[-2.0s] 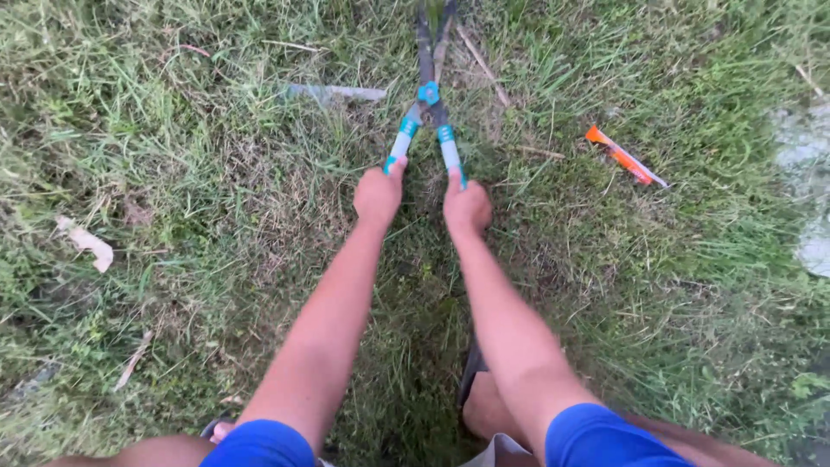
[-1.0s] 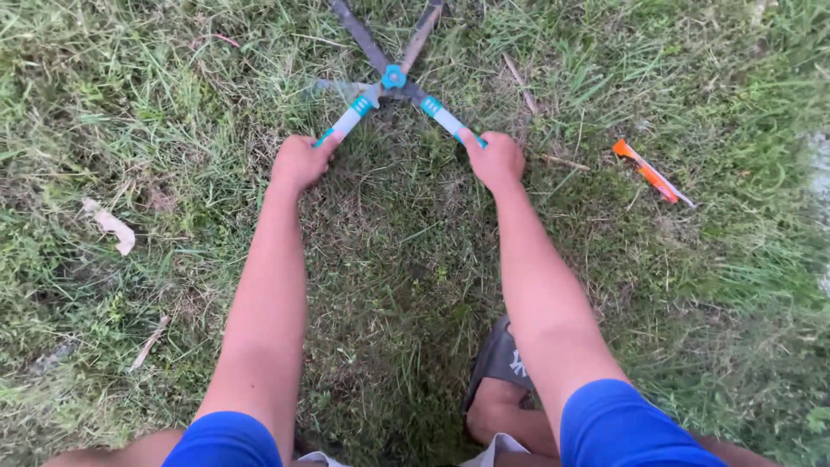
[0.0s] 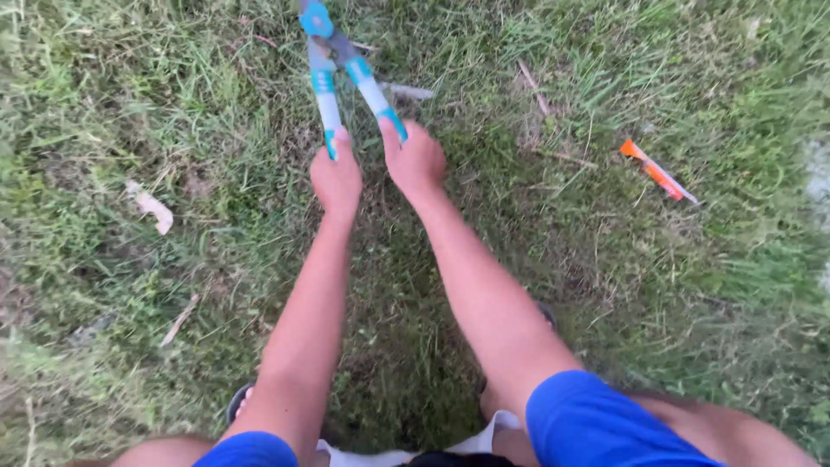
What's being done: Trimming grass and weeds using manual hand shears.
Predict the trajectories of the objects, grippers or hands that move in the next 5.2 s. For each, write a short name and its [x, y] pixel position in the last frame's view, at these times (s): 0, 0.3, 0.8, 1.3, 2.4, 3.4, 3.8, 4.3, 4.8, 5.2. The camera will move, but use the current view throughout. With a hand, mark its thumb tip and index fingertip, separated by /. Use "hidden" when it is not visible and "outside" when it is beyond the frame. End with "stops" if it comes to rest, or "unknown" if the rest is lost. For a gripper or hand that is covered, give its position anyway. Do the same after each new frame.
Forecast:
hedge shears with teal and grey handles: [318, 25] [282, 11] [523, 51] [617, 162] [608, 141] [595, 67] [594, 69] [589, 72] [560, 112] [531, 40]
left hand: [345, 134]/[346, 162] [333, 125]/[339, 161] [460, 152]/[444, 185] [574, 219]/[548, 235] [593, 209]/[575, 231] [556, 125]/[529, 143] [577, 135]/[559, 156] [576, 144]/[561, 168] [520, 169]/[501, 190] [490, 96]/[469, 118]
right hand: [386, 122]/[402, 146] [367, 120]/[394, 123] [602, 145]/[615, 166] [677, 220]/[687, 238] [634, 216]/[634, 240] [639, 123]/[648, 147] [623, 135]/[627, 157] [613, 146]/[615, 167] [622, 152]/[634, 162] [587, 88]/[603, 110]

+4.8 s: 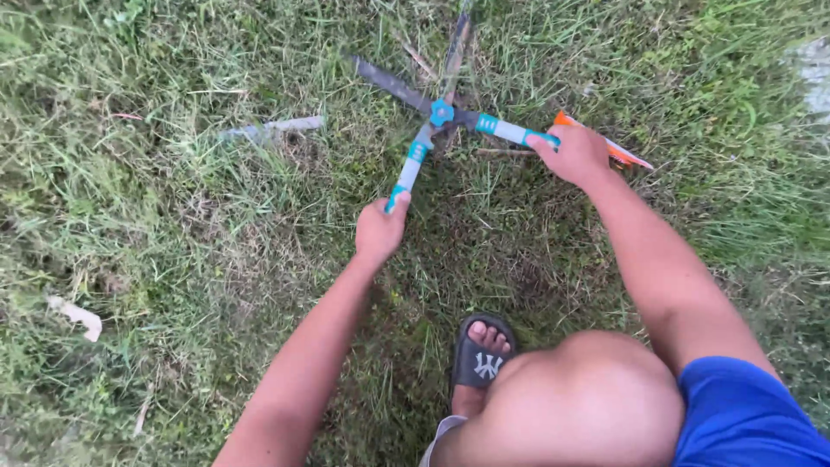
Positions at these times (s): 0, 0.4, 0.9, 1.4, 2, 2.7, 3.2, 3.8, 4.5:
hedge shears with teal and grey handles: [442, 114] [383, 38] [363, 17] [405, 65] [377, 165] [372, 173] [374, 183] [366, 187] [372, 110]
left hand: [406, 197]/[397, 220] [354, 119]/[345, 145] [372, 100]/[374, 131] [371, 165]/[364, 190] [336, 249]/[329, 264] [342, 252]/[335, 267] [396, 260]/[398, 278] [363, 275]/[365, 291] [374, 195]/[367, 213]
right hand: [529, 142]/[550, 146] [468, 76]/[498, 95] [416, 93]/[431, 117] [489, 136]/[510, 150] [472, 199]/[493, 202] [460, 205]/[483, 212] [439, 245]/[460, 251] [454, 235]/[476, 241] [431, 184]/[449, 192]

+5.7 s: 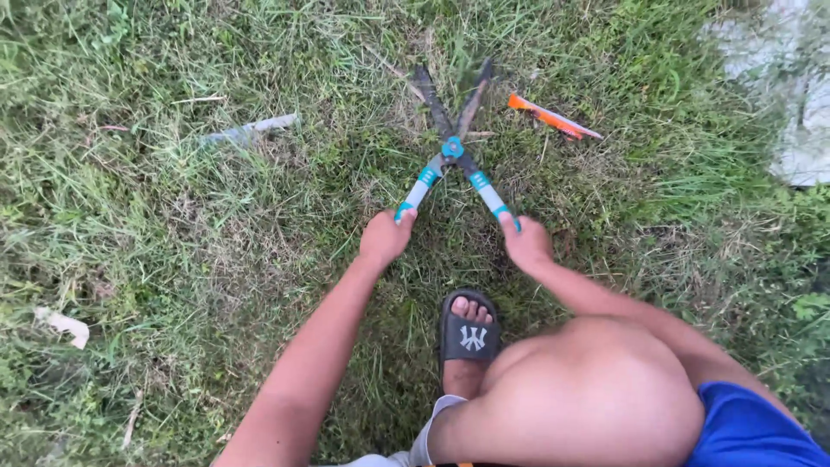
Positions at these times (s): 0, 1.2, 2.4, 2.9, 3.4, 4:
hedge shears with teal and grey handles: [453, 148] [441, 117] [512, 85] [504, 18] outside outside
left hand: [411, 211]/[397, 225] [433, 191]/[428, 215] [462, 144]/[441, 157] [459, 76]/[437, 93] [511, 60]/[493, 84] [495, 44]/[471, 71]
right hand: [503, 215]/[514, 233] [479, 194]/[485, 215] [587, 142]/[600, 157] [556, 83]/[563, 104] [549, 71]/[547, 93] [615, 79]/[620, 96]

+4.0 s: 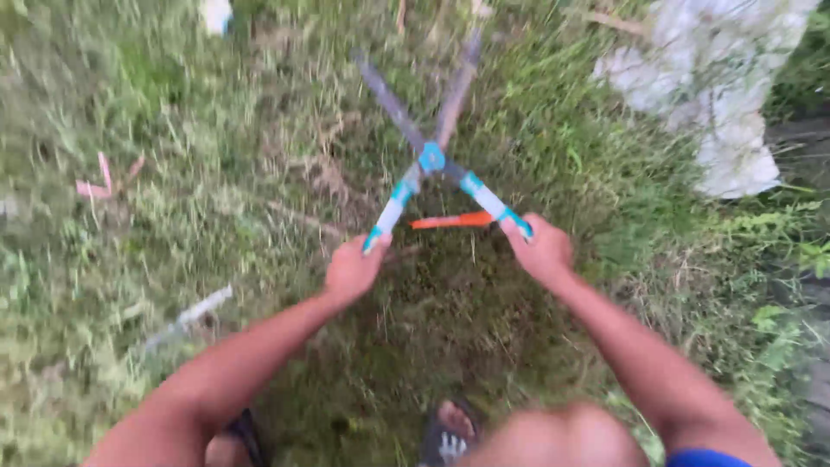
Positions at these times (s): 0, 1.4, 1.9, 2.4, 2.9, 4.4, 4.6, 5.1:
hedge shears with teal and grey handles: [432, 158] [477, 179] [527, 256] [539, 229] [532, 228] [534, 167] [535, 142] [519, 190]
left hand: [381, 229]/[370, 247] [451, 265]/[441, 285] [448, 274]/[429, 258] [479, 269]/[458, 269] [493, 286]/[474, 295] [470, 200]/[452, 197] [487, 185]/[464, 195] [452, 241]/[430, 248]
right hand: [507, 225]/[520, 228] [511, 273]/[524, 283] [575, 329]/[588, 334] [558, 307]/[564, 323] [533, 307]/[531, 326] [572, 235]/[580, 253] [505, 208]/[505, 225] [563, 258]/[576, 275]

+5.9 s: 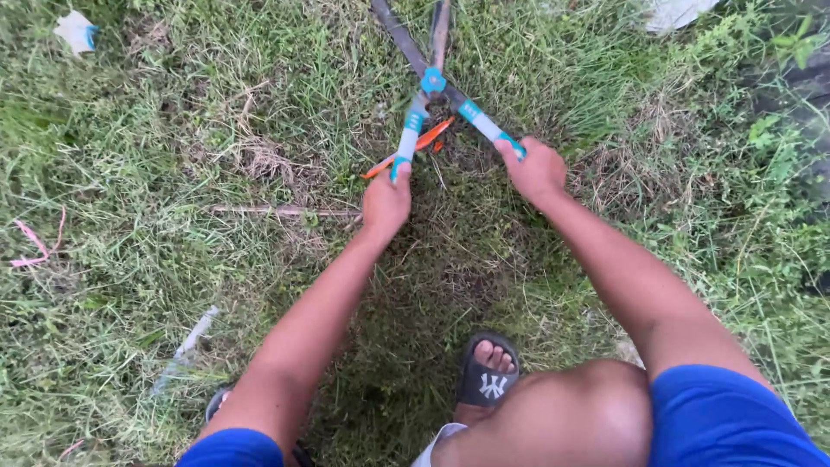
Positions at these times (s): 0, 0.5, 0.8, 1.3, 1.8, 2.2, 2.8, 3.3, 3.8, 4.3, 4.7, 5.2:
hedge shears with teal and grey handles: [433, 82] [423, 67] [413, 117] [386, 163] [364, 144] [334, 144] [403, 144] [556, 162] [581, 95] [589, 98] [640, 158] [635, 111]
left hand: [404, 166]/[397, 178] [421, 157]/[420, 179] [407, 215]/[402, 235] [396, 258]/[393, 271] [377, 232]/[378, 250] [377, 220]/[381, 234] [416, 233]/[415, 253] [492, 216]/[472, 226] [535, 157]/[513, 173] [564, 173]/[545, 189] [579, 201]/[554, 210] [594, 175]/[571, 187]
right hand: [499, 143]/[523, 160] [464, 157]/[479, 180] [496, 158]/[521, 166] [477, 156]/[499, 150] [451, 157]/[480, 159] [406, 196]/[431, 206] [480, 194]/[506, 203] [621, 218]/[642, 229] [629, 160]/[643, 178] [610, 176]/[609, 202] [684, 218]/[696, 234] [614, 194]/[605, 215]

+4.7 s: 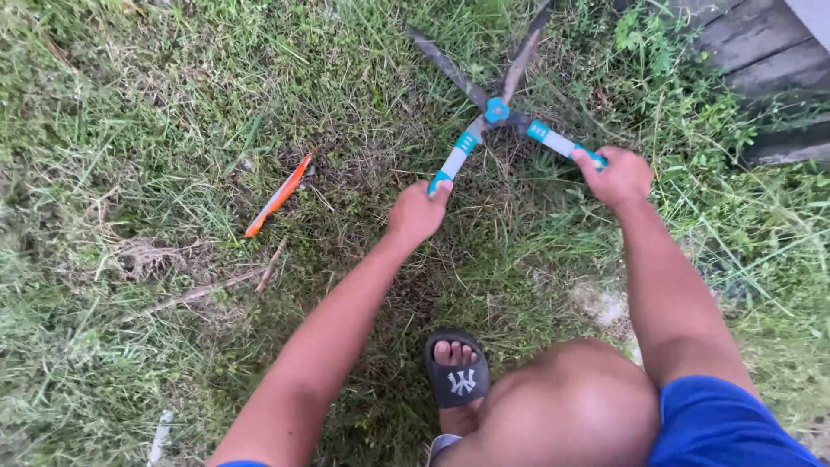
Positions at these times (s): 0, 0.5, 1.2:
hedge shears with teal and grey handles: [497, 112] [470, 65] [367, 81]
left hand: [446, 185]/[431, 201] [453, 150]/[441, 169] [343, 163]/[335, 180]
right hand: [571, 155]/[595, 165] [488, 160]/[493, 182] [447, 126]/[474, 137]

